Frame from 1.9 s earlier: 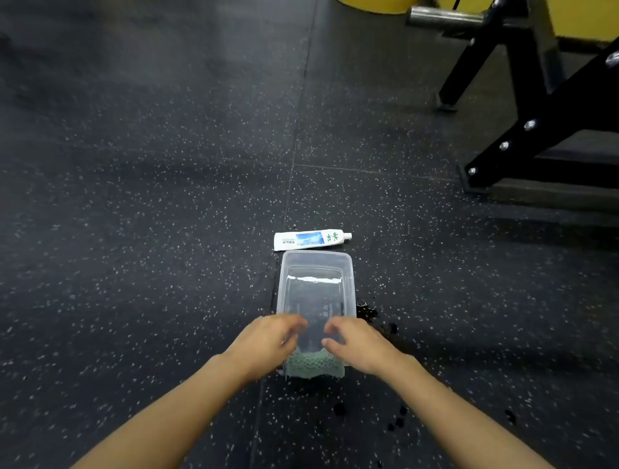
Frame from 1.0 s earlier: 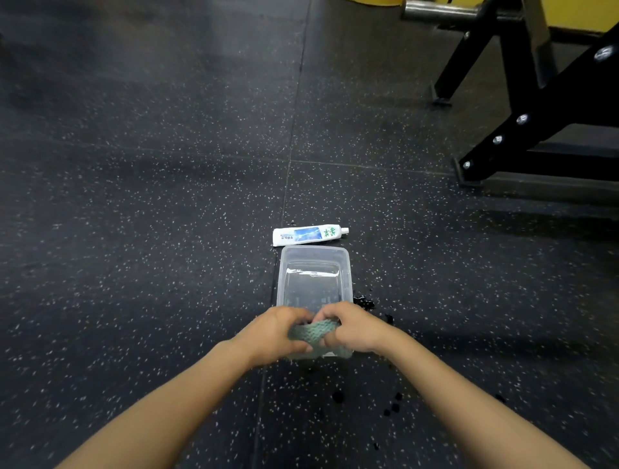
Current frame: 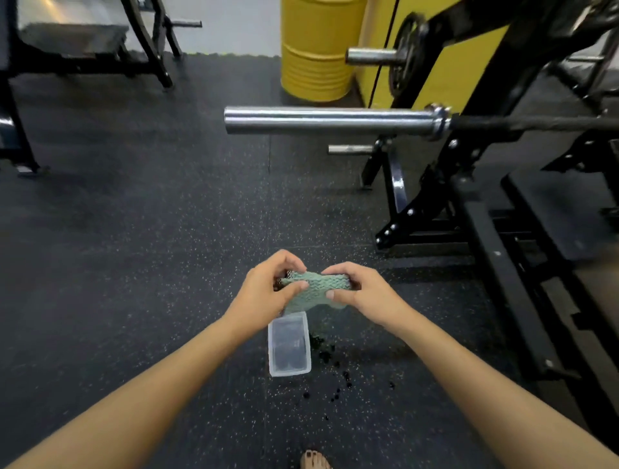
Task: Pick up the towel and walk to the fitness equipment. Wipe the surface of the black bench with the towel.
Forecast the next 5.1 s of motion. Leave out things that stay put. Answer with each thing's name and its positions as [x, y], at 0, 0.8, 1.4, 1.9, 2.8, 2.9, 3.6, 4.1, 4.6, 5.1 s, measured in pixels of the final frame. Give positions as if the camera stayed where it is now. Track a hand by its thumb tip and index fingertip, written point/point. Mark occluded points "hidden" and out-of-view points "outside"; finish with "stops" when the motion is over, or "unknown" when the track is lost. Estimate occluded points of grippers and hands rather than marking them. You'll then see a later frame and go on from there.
green knitted towel: [315, 290] outside outside outside outside outside [589, 189] [553, 187] [533, 182] [540, 178]
left hand: [305, 283]/[304, 274] outside outside outside outside outside [581, 176]/[587, 175] [545, 174]/[551, 173] [530, 178]/[523, 168] [541, 182]/[523, 168]
right hand: [328, 295]/[323, 276] outside outside outside outside outside [590, 184]/[595, 175] [553, 177]/[557, 170] [533, 178]/[529, 167] [532, 180]/[528, 169]

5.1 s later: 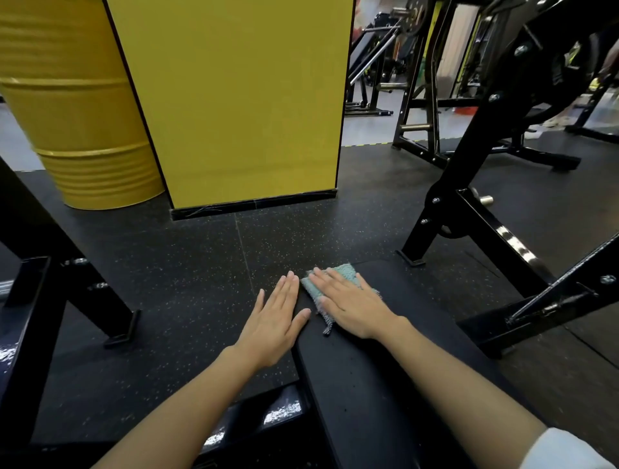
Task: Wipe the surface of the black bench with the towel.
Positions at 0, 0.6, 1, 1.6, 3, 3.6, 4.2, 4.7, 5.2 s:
green knitted towel: [335, 288] [329, 289] [377, 283] [370, 282] [341, 298] [368, 300] [326, 321] [361, 324] [373, 342]
left hand: [307, 312]/[295, 272] [311, 309]/[297, 274] [308, 311]/[297, 275] [307, 310]/[297, 275] [307, 310]/[299, 277] [306, 307]/[303, 278] [297, 290]/[303, 277] [302, 299]/[304, 278] [319, 309]/[341, 291]
right hand: [321, 295]/[311, 270] [305, 295]/[298, 269] [362, 285]/[356, 262] [356, 284]/[348, 262] [327, 304]/[316, 278] [345, 304]/[341, 279] [302, 329]/[295, 296] [342, 328]/[332, 296] [348, 351]/[339, 315]

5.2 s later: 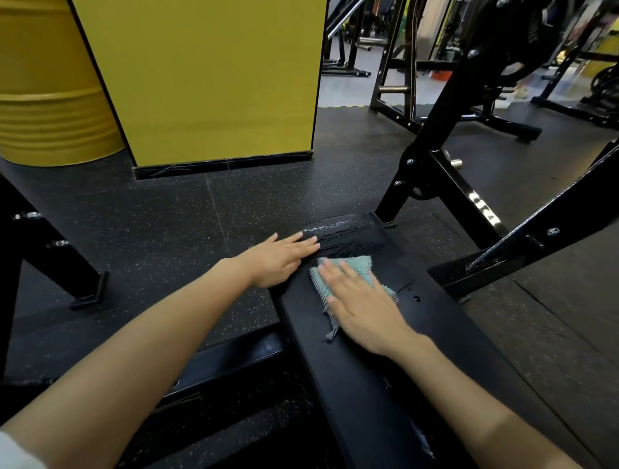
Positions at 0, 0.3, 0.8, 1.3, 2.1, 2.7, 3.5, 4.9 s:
green knitted towel: [349, 284] [367, 277] [362, 280] [382, 252] [396, 264] [369, 280] [375, 286] [391, 301]
left hand: [298, 258]/[319, 241] [309, 259]/[325, 242] [315, 262]/[326, 243] [311, 260]/[328, 241] [310, 259]/[328, 241] [309, 258]/[327, 242] [309, 258]/[327, 243] [347, 279]/[359, 257]
right hand: [327, 292]/[318, 262] [352, 288]/[338, 258] [342, 290]/[335, 256] [360, 249]/[358, 226] [370, 261]/[371, 236] [345, 282]/[338, 254] [352, 285]/[346, 256] [369, 304]/[355, 271]

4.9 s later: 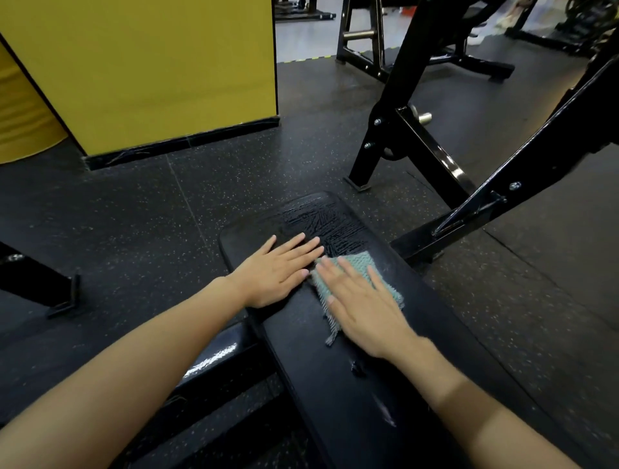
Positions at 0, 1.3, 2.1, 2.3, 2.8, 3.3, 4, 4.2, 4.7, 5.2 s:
green knitted towel: [354, 285] [388, 264] [368, 286] [350, 318] [378, 305] [329, 335] [346, 356] [401, 370] [488, 408] [490, 404]
left hand: [310, 269]/[322, 242] [318, 274]/[330, 246] [315, 277]/[329, 247] [316, 280]/[326, 246] [323, 267]/[331, 250] [322, 272]/[329, 252] [321, 283]/[330, 259] [353, 306]/[360, 282] [368, 313]/[378, 287] [369, 312]/[382, 286]
right hand: [331, 292]/[319, 257] [365, 261]/[360, 232] [340, 292]/[337, 267] [316, 329]/[317, 293] [349, 305]/[351, 278] [298, 349]/[298, 315] [311, 363]/[319, 324] [367, 371]/[374, 332] [454, 383]/[475, 358] [458, 381]/[480, 356]

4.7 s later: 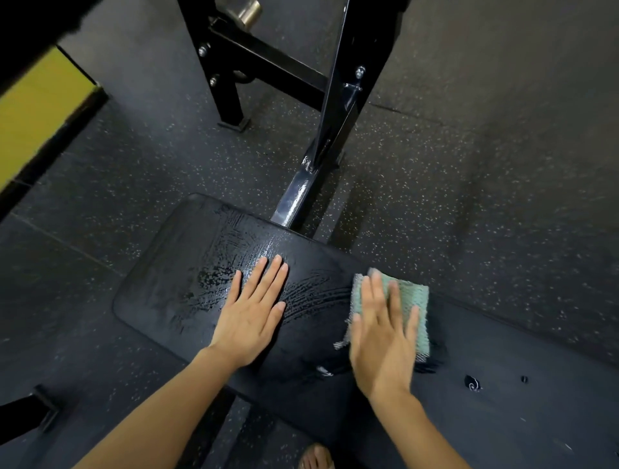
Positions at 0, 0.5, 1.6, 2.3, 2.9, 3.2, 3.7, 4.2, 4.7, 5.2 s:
green knitted towel: [390, 315] [390, 312] [435, 331] [430, 335] [337, 325] [394, 376] [321, 362] [362, 396] [331, 391] [303, 393]
right hand: [361, 314]/[372, 280] [363, 311]/[374, 278] [405, 321]/[423, 289] [402, 331]/[415, 297] [310, 329]/[318, 293] [363, 373]/[375, 336] [290, 369]/[299, 328] [328, 397]/[343, 355] [302, 397]/[314, 353] [270, 397]/[286, 352]

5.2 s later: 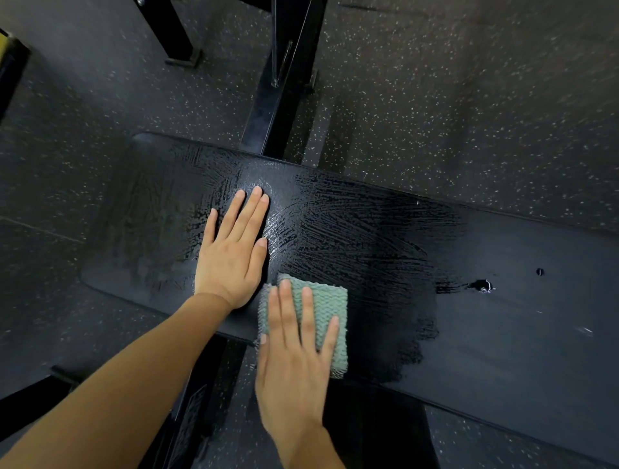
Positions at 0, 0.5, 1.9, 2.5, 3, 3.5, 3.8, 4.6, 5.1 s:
green knitted towel: [304, 326] [408, 330] [417, 293] [522, 293] [439, 241] [531, 255] [455, 240] [503, 258] [537, 314]
left hand: [261, 236]/[262, 197] [261, 237]/[261, 197] [294, 234]/[284, 194] [364, 239]/[364, 199] stops
right hand: [268, 336]/[279, 289] [377, 338]/[381, 293] [383, 300]/[384, 255] [487, 290]/[495, 248] [409, 246]/[404, 206] [498, 248]/[503, 208] [422, 236]/[428, 194] [467, 251]/[486, 210] [500, 311]/[510, 270]

